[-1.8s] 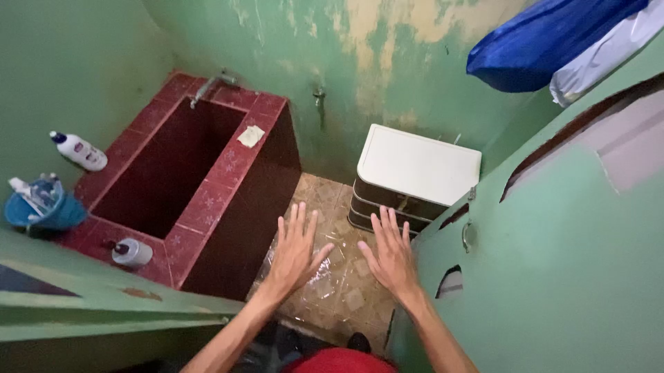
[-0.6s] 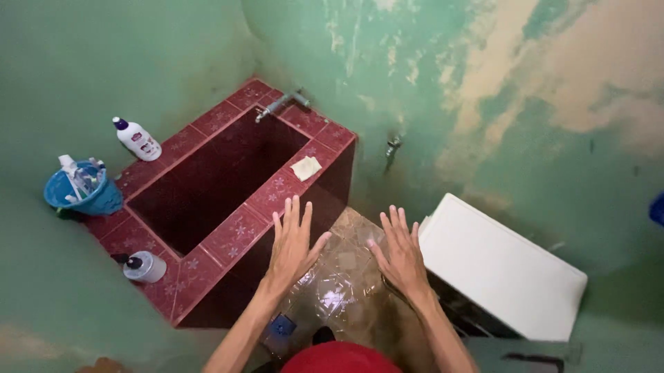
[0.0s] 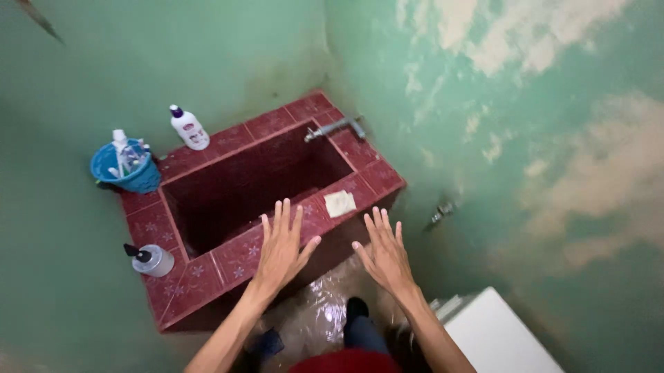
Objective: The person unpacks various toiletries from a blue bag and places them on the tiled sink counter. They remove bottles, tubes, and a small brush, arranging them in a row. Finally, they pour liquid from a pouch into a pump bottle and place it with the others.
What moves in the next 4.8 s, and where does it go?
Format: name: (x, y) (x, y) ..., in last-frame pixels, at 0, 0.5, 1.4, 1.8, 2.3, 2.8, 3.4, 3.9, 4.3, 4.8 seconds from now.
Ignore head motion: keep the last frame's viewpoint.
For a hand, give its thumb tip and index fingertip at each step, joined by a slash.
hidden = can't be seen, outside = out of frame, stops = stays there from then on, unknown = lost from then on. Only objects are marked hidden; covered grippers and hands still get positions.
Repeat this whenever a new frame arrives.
blue basket of toothbrushes and toothpaste: (124, 166) (124, 166) (124, 166) (125, 152) (134, 152) (190, 148) (328, 156) (385, 168) (388, 170) (386, 164)
left hand: (317, 239)/(296, 207) (268, 205)/(237, 189) (139, 158)/(114, 151) (116, 165)/(93, 165) (109, 162)/(99, 150) (163, 157)/(146, 139) (303, 160)/(291, 148) (362, 166)/(360, 157) (366, 167)/(365, 162) (369, 169)/(365, 159)
right hand: (355, 245)/(368, 214) (309, 189)/(308, 159) (169, 143)/(168, 131) (139, 132)/(147, 134) (157, 146)/(160, 146) (212, 144)/(215, 145) (352, 165)/(353, 162) (398, 176)/(402, 176) (399, 177)/(405, 177) (405, 174)/(415, 167)

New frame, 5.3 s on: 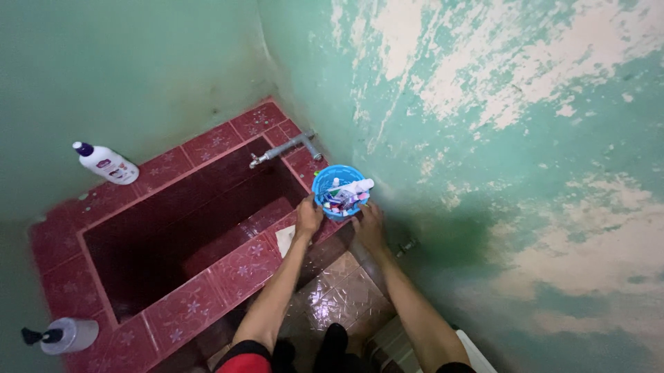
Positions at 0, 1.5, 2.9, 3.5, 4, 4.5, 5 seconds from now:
white bottle with dark purple, white-tipped cap: (108, 164) (108, 164) (195, 174) (305, 214) (302, 217) (302, 221) (303, 227)
left hand: (320, 202)/(315, 189) (68, 163)/(45, 151) (170, 185)/(157, 160) (303, 227)/(293, 204) (304, 229)/(294, 204) (288, 229)/(279, 209) (277, 252)/(277, 250)
right hand: (353, 219)/(359, 204) (92, 156)/(88, 133) (181, 186)/(191, 164) (305, 228)/(312, 213) (302, 228)/(309, 214) (293, 229)/(309, 213) (298, 233)/(311, 219)

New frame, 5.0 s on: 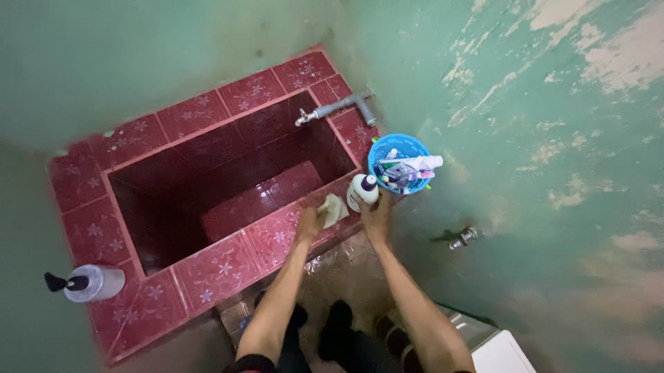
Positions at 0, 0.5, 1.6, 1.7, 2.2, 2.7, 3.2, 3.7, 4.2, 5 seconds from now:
clear pump bottle with black pump: (93, 283) (93, 283) (93, 283) (93, 283) (100, 267) (249, 238) (281, 229) stops
small cream cloth: (333, 210) (322, 215) (318, 210) stops
left hand: (325, 213)/(323, 211) (310, 222)/(305, 205) (108, 295)/(65, 298) (107, 291)/(65, 293) (110, 277)/(80, 268) (250, 257)/(228, 235) (281, 246)/(265, 225) (278, 257)/(247, 228) (340, 273)/(317, 233) (526, 351)/(545, 297)
right hand: (359, 198)/(375, 184) (358, 203)/(375, 190) (143, 278)/(138, 245) (130, 282)/(122, 248) (117, 279)/(106, 254) (251, 259)/(255, 232) (279, 250)/(288, 224) (295, 248)/(305, 225) (366, 266)/(383, 233) (541, 370)/(591, 362)

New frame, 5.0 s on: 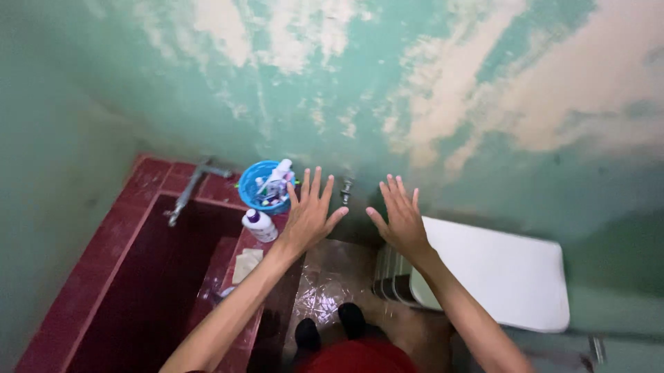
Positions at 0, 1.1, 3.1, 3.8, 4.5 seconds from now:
blue plastic bag: hidden outside outside outside (583, 218)
left hand: (346, 210)/(328, 176) outside unknown
right hand: (369, 212)/(384, 183) outside unknown

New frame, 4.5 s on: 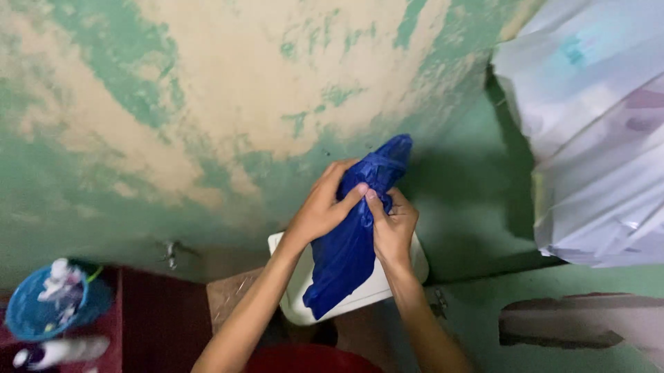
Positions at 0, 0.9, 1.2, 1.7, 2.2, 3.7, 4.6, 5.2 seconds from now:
blue plastic bag: (348, 238) (312, 257) (311, 261) (297, 262) (302, 273) (306, 282) (312, 277) (307, 280)
left hand: (365, 188)/(361, 163) (310, 242)/(306, 233) (306, 245)/(306, 236) (278, 255)/(279, 243) (279, 254)/(244, 238) (303, 243)/(302, 245) (301, 252)/(295, 233) (273, 262)/(273, 261)
right hand: (370, 193)/(370, 189) (321, 225)/(325, 224) (321, 231)/(321, 225) (335, 228)/(329, 226) (373, 219)/(372, 216) (331, 250)/(327, 251) (349, 243)/(346, 241) (336, 261)/(341, 243)

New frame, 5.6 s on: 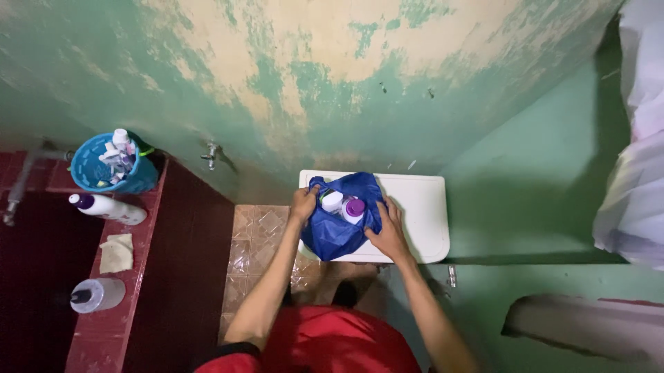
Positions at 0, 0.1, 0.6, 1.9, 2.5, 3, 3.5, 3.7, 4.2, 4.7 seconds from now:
blue plastic bag: (341, 216) (341, 217) (339, 215) (342, 200) (345, 205) (348, 215) (352, 218) (350, 218) (346, 228) (346, 228)
wide white bottle with bright purple cap: (353, 210) (353, 210) (353, 210) (353, 210) (353, 210) (364, 213) (378, 213) (387, 210) (387, 215) (353, 235)
left hand: (318, 186)/(319, 194) (320, 187)/(316, 190) (315, 218)/(291, 215) (324, 228)/(331, 212) (322, 235)/(313, 203) (338, 202)/(338, 185) (342, 199)/(344, 182) (343, 199)/(345, 182) (347, 195)/(340, 169) (350, 209)/(346, 176)
right hand: (367, 230)/(377, 201) (367, 232)/(379, 200) (374, 231)/(382, 206) (358, 225)/(360, 215) (359, 233)/(364, 229) (356, 215)/(378, 199) (362, 212)/(382, 198) (369, 208)/(389, 189) (381, 193)/(402, 172) (357, 199)/(370, 166)

